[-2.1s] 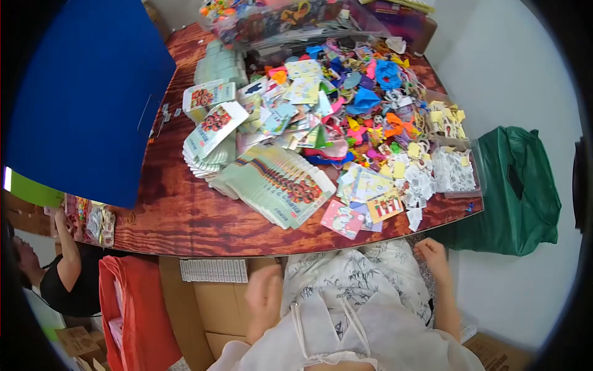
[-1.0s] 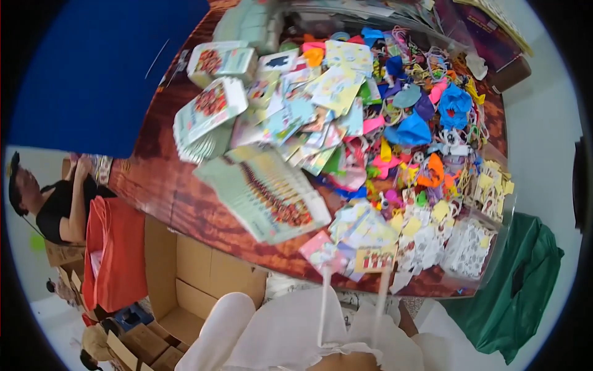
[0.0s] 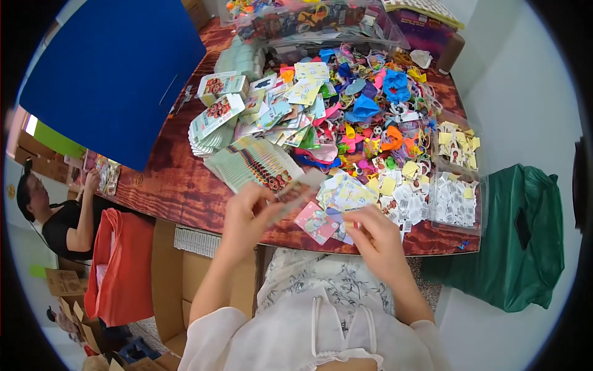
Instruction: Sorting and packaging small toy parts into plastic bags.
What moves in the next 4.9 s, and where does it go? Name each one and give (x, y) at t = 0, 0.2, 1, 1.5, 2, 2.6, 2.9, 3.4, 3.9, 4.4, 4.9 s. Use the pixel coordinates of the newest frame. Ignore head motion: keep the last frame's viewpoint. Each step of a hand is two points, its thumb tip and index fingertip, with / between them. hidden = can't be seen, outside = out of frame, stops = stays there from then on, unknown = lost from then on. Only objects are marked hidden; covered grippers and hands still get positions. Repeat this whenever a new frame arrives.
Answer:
pale green printed carton: (296, 192) (305, 235) (331, 239) (335, 247) (336, 248) (342, 262) (335, 260) (321, 244) (285, 226) (281, 220) (289, 230)
pink picture card: (315, 223) (315, 223) (315, 223) (315, 223) (315, 223) (315, 223) (315, 223) (315, 223) (308, 216) (306, 214) (338, 196)
left hand: (278, 208)/(269, 203) (303, 243)/(296, 237) (332, 247)/(337, 230) (334, 245)/(344, 236) (325, 250)/(323, 223) (333, 260)/(335, 221) (329, 256)/(328, 219) (304, 246)/(300, 206) (302, 251)/(277, 217) (298, 242)/(271, 208) (299, 250)/(277, 213)
right hand: (346, 235)/(344, 217) (325, 224)/(327, 211) (350, 236)/(351, 210) (355, 233)/(352, 222) (353, 238)/(351, 229) (349, 237)/(348, 231) (350, 245)/(347, 235) (347, 227)/(344, 219) (319, 230)/(307, 207) (317, 228)/(307, 201) (342, 197)/(340, 185)

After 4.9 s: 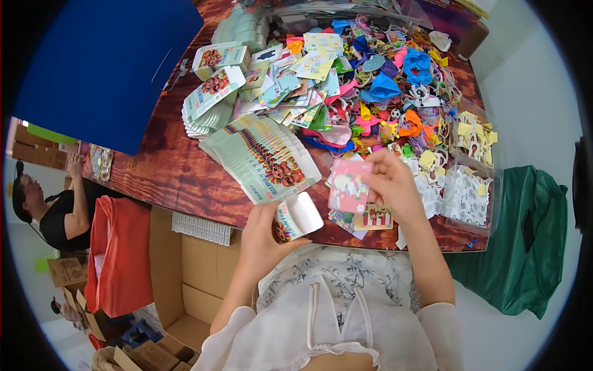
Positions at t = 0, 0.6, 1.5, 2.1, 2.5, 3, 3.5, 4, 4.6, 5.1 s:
pale green printed carton: (294, 219) (331, 205) (344, 193) (345, 194) (339, 194) (334, 198) (342, 203) (345, 209) (346, 200) (376, 230)
orange plastic toy: (410, 123) (410, 123) (407, 146) (414, 125) (385, 172) (365, 184) (362, 196) hidden hidden hidden
left hand: (305, 241)/(281, 201) (334, 227)/(320, 186) (342, 214)/(330, 175) (341, 213)/(332, 175) (345, 215)/(330, 176) (339, 217)/(325, 178) (344, 222)/(338, 183) (342, 227)/(345, 189) (340, 219)/(334, 182) (375, 253)/(371, 210)
right hand: (354, 186)/(352, 173) (347, 211)/(348, 206) (402, 150)/(402, 141) (408, 123)/(411, 125) (376, 168)/(379, 166) (359, 195)/(358, 175) (361, 208)/(360, 187) (358, 218)/(350, 204) (379, 194)/(383, 188) (396, 180)/(405, 174)

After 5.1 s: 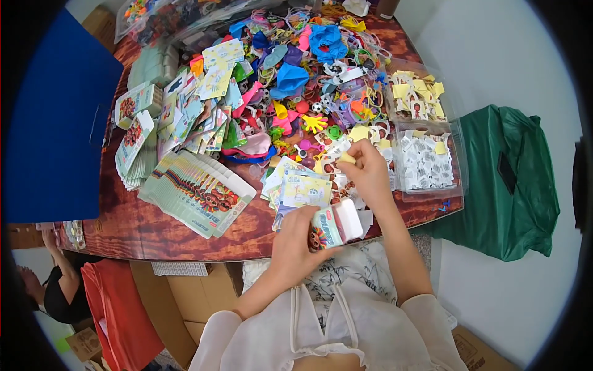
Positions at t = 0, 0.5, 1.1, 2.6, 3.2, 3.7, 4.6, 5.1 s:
pale green printed carton: (331, 227) (296, 209) (298, 208) (283, 214) (293, 212) (296, 212) (310, 232) (309, 239)
yellow-backed sticker: (347, 159) (370, 174) (376, 169) (288, 198) hidden hidden hidden hidden
left hand: (337, 250)/(318, 209) (307, 228)/(281, 194) (304, 226)/(278, 191) (310, 225)/(272, 195) (305, 223)/(274, 190) (309, 224)/(276, 188) (303, 241)/(291, 198) (300, 243)/(296, 203)
right hand: (341, 167)/(349, 158) (361, 176)/(362, 163) (359, 170)/(362, 166) (305, 205)/(304, 198) (298, 226)/(293, 207) (306, 216)/(304, 188) (320, 215)/(319, 210) (324, 225)/(315, 214)

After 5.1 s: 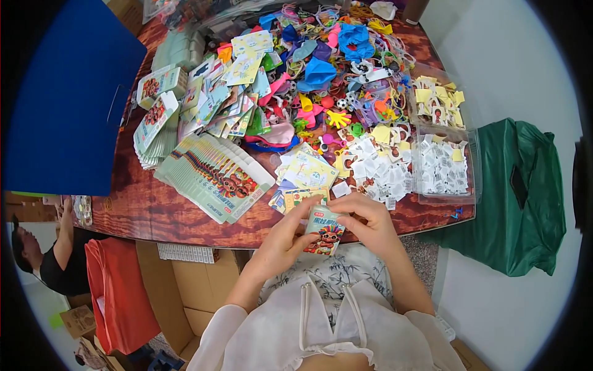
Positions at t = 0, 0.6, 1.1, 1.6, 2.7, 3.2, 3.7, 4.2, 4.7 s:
pale green printed carton: (324, 232) (177, 225) (175, 219) stops
pale green printed carton: (247, 191) (247, 191) (242, 185) (260, 216) (286, 224) (301, 235) (318, 231) (325, 235) (316, 247)
yellow picture card: (304, 198) (291, 208) (299, 202) stops
left hand: (314, 236)/(314, 196) (184, 230)/(167, 212) (197, 219)/(174, 203) (282, 241)/(280, 211) (247, 227)/(212, 195) (307, 246)/(312, 223) (302, 242)/(302, 209) (309, 245)/(304, 207) (302, 246)/(308, 213)
right hand: (339, 220)/(332, 208) (288, 205)/(287, 186) (259, 186)/(261, 175) (277, 222)/(277, 216) (305, 221)/(304, 218) (322, 225)/(314, 215) (335, 218)/(332, 203) (333, 215)/(332, 209) (334, 236)/(325, 224)

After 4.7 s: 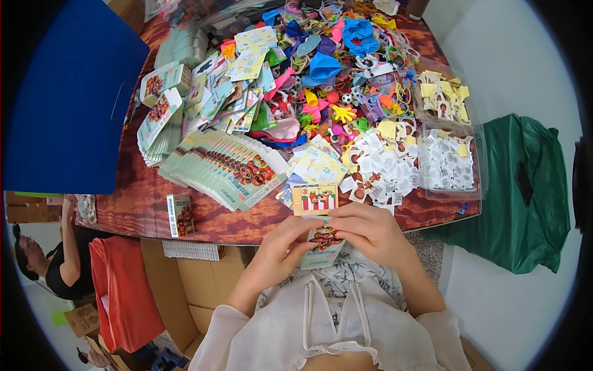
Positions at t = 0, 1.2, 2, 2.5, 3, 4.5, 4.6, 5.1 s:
pale green printed carton: (322, 244) (284, 209) (301, 216) (304, 203) (307, 201) (299, 213) stops
yellow picture card: (315, 198) (318, 198) (325, 211) (309, 200) hidden hidden hidden hidden
yellow hand-shaped toy: (343, 113) (343, 113) (343, 113) (338, 110) (351, 179) (322, 205) (321, 203) (326, 197)
left hand: (309, 243)/(314, 209) (288, 230)/(267, 188) (295, 232)/(295, 192) (307, 225)/(289, 183) (304, 221)/(290, 182) (300, 235)/(296, 192) (300, 236)/(296, 192) (301, 232)/(292, 190)
right hand: (340, 233)/(332, 220) (332, 198)/(333, 180) (325, 204)/(337, 202) (346, 121)/(341, 112) (362, 168)/(356, 159) (328, 200)/(327, 185) (328, 210)/(325, 190) (328, 206)/(331, 189)

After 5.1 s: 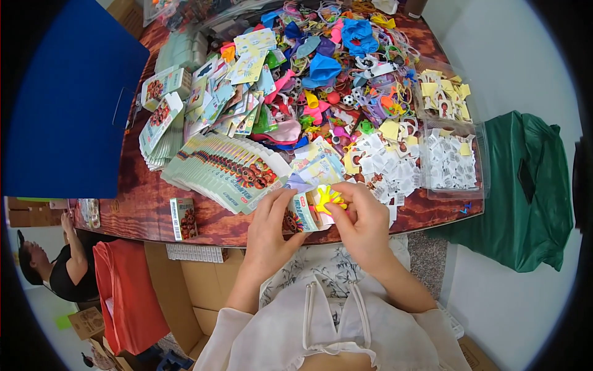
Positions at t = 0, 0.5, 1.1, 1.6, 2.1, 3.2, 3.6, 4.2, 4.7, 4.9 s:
pale green printed carton: (301, 213) (302, 213) (309, 200) (310, 206) (320, 204) (317, 201) (317, 202) (319, 204) (307, 210) (308, 206)
yellow hand-shaped toy: (327, 198) (312, 207) hidden hidden hidden hidden hidden hidden hidden hidden
cartoon figure sticker: hidden hidden hidden hidden hidden (379, 160) (361, 162) (378, 149) (323, 197) hidden
left hand: (303, 233)/(293, 191) (298, 231)/(290, 192) (306, 222)/(290, 183) (312, 225)/(298, 185) (312, 224)/(300, 187) (311, 223)/(297, 186) (312, 224)/(297, 185) (315, 225)/(301, 186) stops
right hand: (329, 206)/(333, 189) (318, 217)/(317, 203) (346, 142)/(347, 136) (321, 200)/(318, 196) (376, 164)/(381, 158) (374, 162)/(377, 157) (359, 164)/(358, 155) (379, 144)/(382, 140) (324, 203)/(322, 190) (329, 208)/(327, 191)

